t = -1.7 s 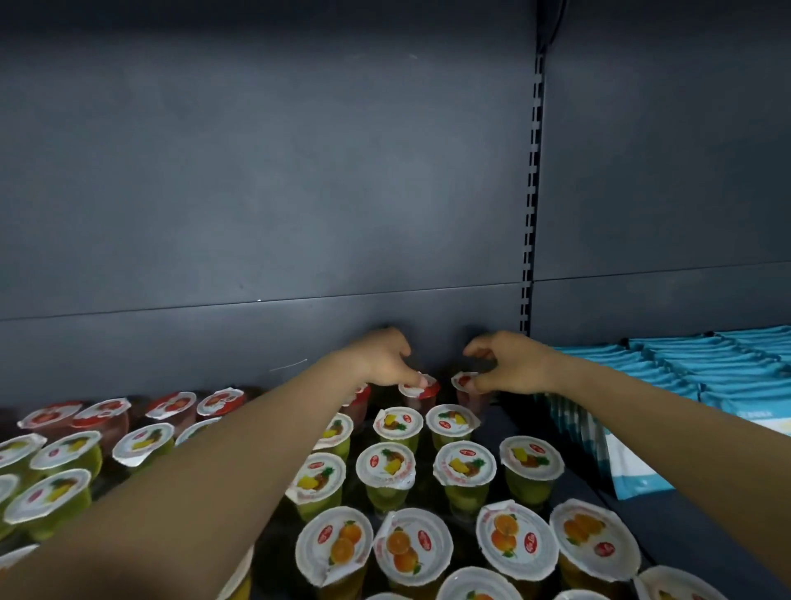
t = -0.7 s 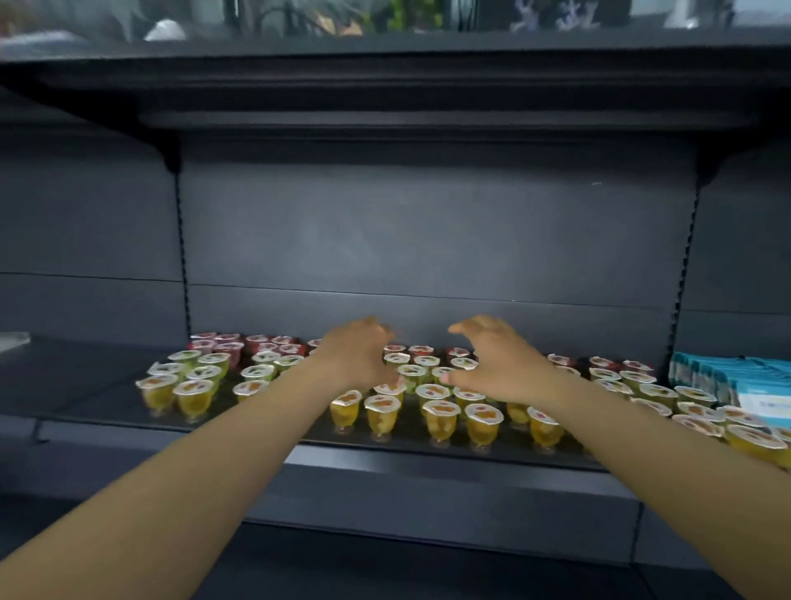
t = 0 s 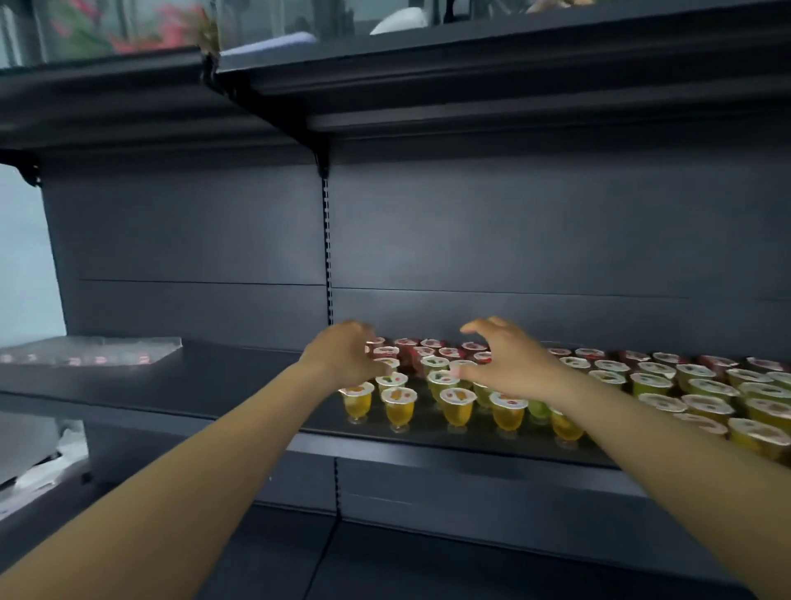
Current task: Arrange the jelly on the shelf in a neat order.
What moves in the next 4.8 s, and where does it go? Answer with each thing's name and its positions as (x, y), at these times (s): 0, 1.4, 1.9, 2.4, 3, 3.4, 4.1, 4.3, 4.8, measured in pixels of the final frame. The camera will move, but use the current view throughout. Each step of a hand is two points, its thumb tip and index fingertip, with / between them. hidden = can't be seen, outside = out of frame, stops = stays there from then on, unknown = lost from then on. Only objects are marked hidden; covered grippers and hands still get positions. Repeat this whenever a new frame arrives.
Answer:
red jelly cup: (386, 355) (358, 354) (354, 353) (341, 356) (338, 353) stops
red jelly cup: (423, 355) (380, 352) (378, 352) (362, 349) hidden hidden (370, 353) stops
red jelly cup: hidden hidden hidden hidden (417, 354) (417, 354) (420, 355) (415, 355) (401, 354)
red jelly cup: hidden hidden hidden hidden (443, 350) (443, 350) (445, 351) (440, 348) (421, 351)
left hand: (392, 366)/(373, 349) (363, 352)/(365, 346) (359, 354)/(361, 350) (346, 346)/(346, 343) (385, 341)/(393, 310) (416, 345)/(420, 328) (425, 356)/(421, 353) (419, 356)/(419, 351) (405, 354)/(403, 346)
right hand: (448, 366)/(456, 324) (373, 350)/(382, 345) (372, 353)/(382, 348) (362, 350)/(369, 335) (409, 345)/(422, 314) (442, 342)/(448, 324) (445, 357)/(444, 344) (440, 354)/(441, 342) (421, 355)/(425, 350)

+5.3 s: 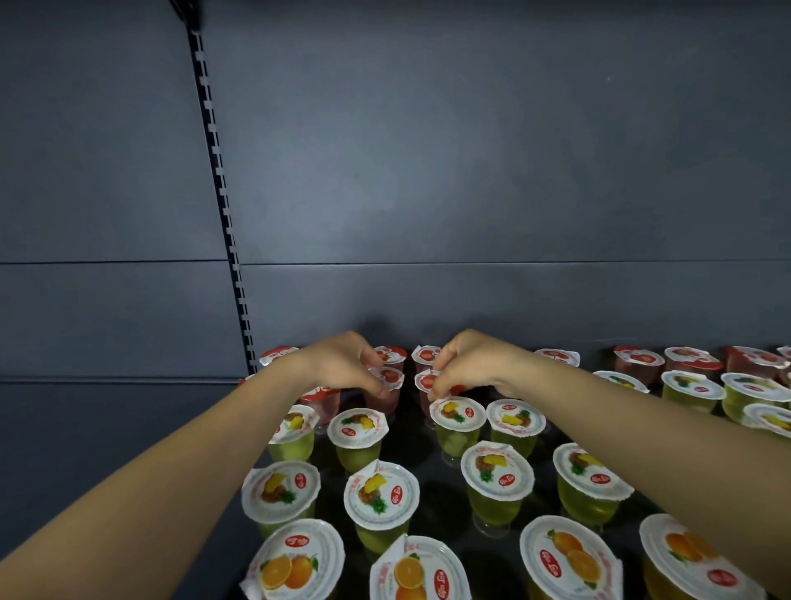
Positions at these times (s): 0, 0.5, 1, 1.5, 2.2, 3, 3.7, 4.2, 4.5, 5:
red jelly cup: hidden hidden (550, 397) (550, 397) (556, 393) (520, 386) (516, 386) stops
green jelly cup: hidden hidden (627, 395) (627, 395) (620, 392) (578, 392) (625, 408) (682, 428) hidden hidden
left hand: (390, 392)/(386, 367) (395, 389)/(373, 383) (491, 372)/(481, 296) (598, 388)/(566, 325) (566, 402)/(537, 394) (532, 397)/(513, 381) (757, 429)/(691, 352) outside outside (742, 399)/(693, 350)
right hand: (428, 396)/(433, 378) (425, 384)/(443, 373) (585, 370)/(592, 299) (671, 391)/(671, 340) (610, 399)/(613, 385) (577, 402)/(570, 379) outside outside outside outside

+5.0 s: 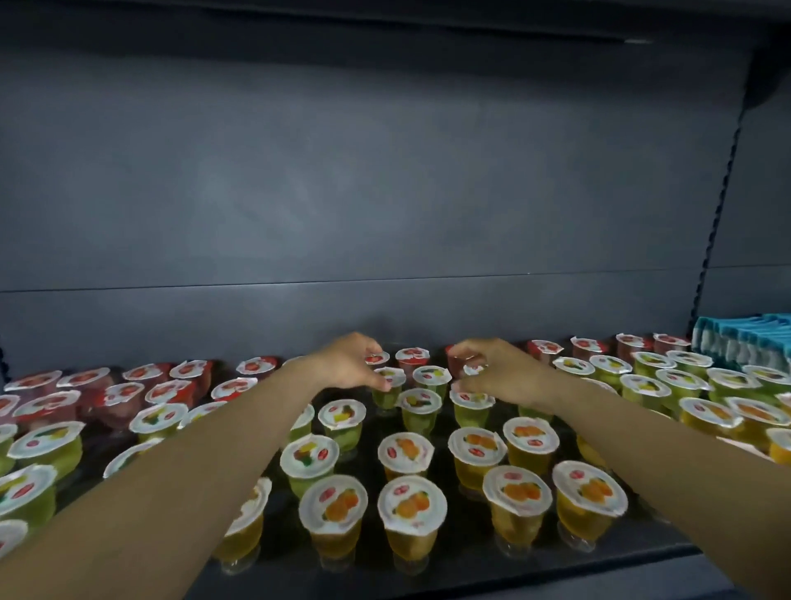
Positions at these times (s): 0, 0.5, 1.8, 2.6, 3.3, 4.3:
green jelly cup: (431, 380) (428, 378) hidden (381, 378) hidden hidden
green jelly cup: hidden hidden (507, 379) (484, 376) hidden hidden
green jelly cup: hidden hidden (562, 372) (515, 373) hidden hidden
left hand: (388, 385)/(382, 350) (393, 390)/(387, 381) (526, 370)/(500, 345) (487, 379)/(474, 369) (634, 378)/(590, 345) (669, 381)/(621, 347)
right hand: (452, 383)/(444, 349) (429, 388)/(419, 360) (610, 373)/(584, 333) (507, 378)/(509, 372) (707, 392)/(676, 340) (759, 400)/(724, 350)

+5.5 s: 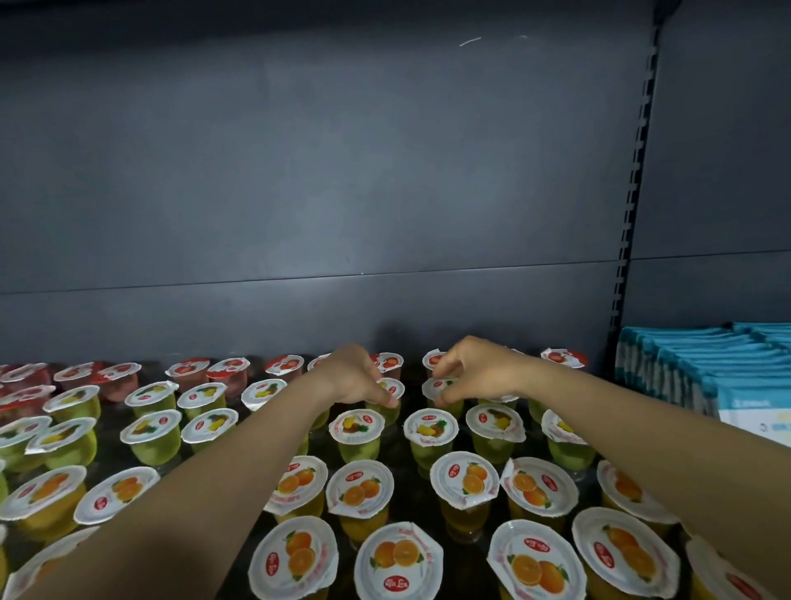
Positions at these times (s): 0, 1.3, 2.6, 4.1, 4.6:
green jelly cup: hidden (500, 396) (519, 396) hidden hidden
green jelly cup: hidden (551, 394) (594, 395) hidden hidden
left hand: (398, 399)/(380, 390) (521, 390)/(495, 381) (533, 383)/(504, 380) outside outside
right hand: (434, 398)/(427, 371) (533, 392)/(546, 392) (575, 382)/(570, 363) outside outside

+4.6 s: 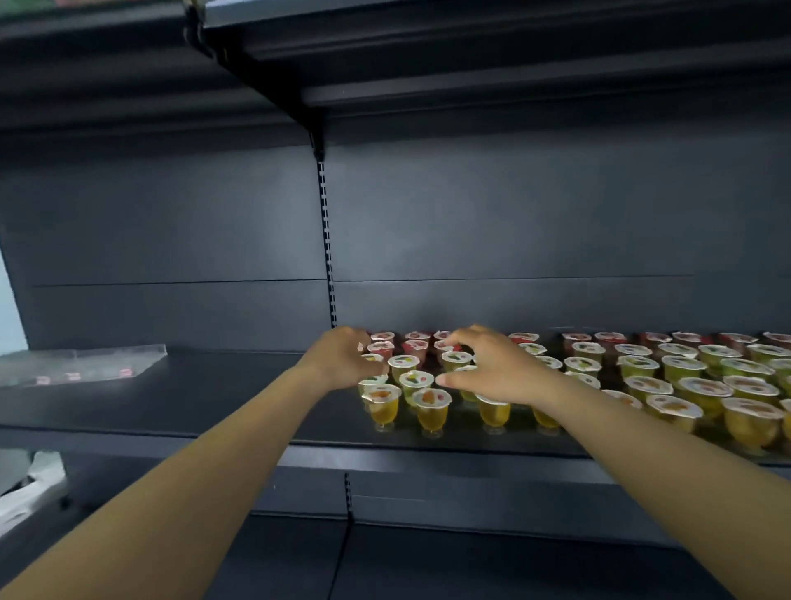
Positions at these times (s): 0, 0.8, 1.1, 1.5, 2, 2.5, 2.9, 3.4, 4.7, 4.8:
green jelly cup: hidden (366, 363) (368, 364) (347, 365) (342, 366) stops
green jelly cup: hidden (401, 367) (400, 367) (377, 362) stops
green jelly cup: hidden hidden hidden hidden hidden hidden (453, 363) (453, 363) (435, 367) (428, 366)
left hand: (390, 366)/(369, 355) (376, 362)/(364, 365) (375, 364)/(367, 365) (352, 362)/(359, 352) (348, 366)/(354, 352) (351, 349)/(350, 333) (390, 355)/(393, 319) (452, 350)/(447, 323) (441, 362)/(441, 355) (433, 362)/(433, 354)
right hand: (433, 375)/(437, 339) (392, 365)/(396, 347) (394, 365)/(396, 349) (371, 361)/(372, 349) (368, 366)/(366, 353) (381, 343)/(387, 330) (427, 364)/(435, 325) (488, 357)/(488, 326) (478, 362)/(467, 342) (471, 353)/(464, 335)

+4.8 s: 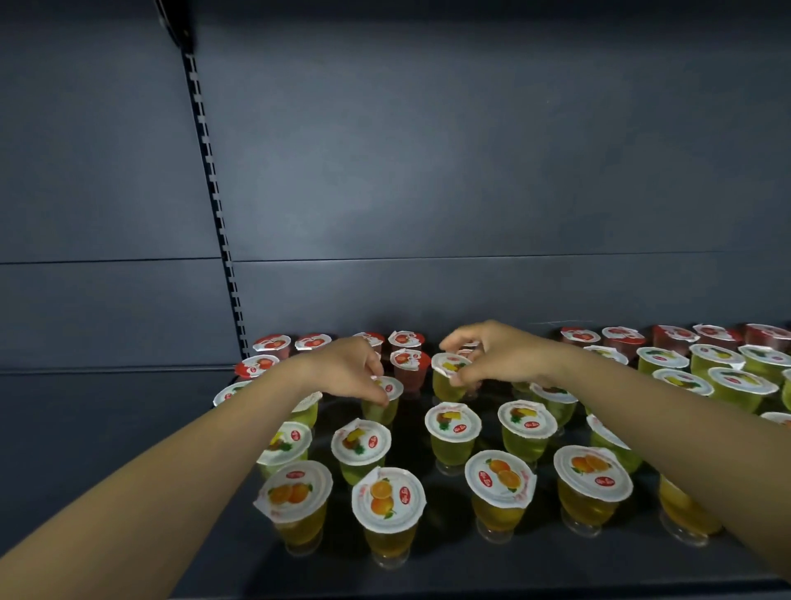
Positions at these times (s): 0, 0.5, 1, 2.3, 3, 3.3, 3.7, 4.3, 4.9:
green jelly cup: (382, 400) (358, 397) stops
green jelly cup: (451, 375) (410, 399) stops
green jelly cup: hidden hidden hidden (596, 399) (544, 372) (505, 387) (493, 394) (529, 400) (573, 406)
green jelly cup: hidden hidden hidden (630, 397) (597, 382) (567, 398) (564, 400) (495, 395) hidden
left hand: (389, 396)/(390, 378) (361, 395)/(361, 386) (389, 378)/(383, 350) (575, 398)/(550, 398) (535, 372)/(515, 370) (502, 385)/(485, 366) (491, 395)/(478, 374) (605, 363)/(572, 318) outside/(722, 346)
right hand: (449, 381)/(436, 348) (405, 401)/(397, 369) (423, 378)/(421, 343) (607, 389)/(586, 360) (576, 378)/(569, 375) (550, 395)/(535, 377) (548, 397)/(532, 380) (654, 373)/(633, 326) outside

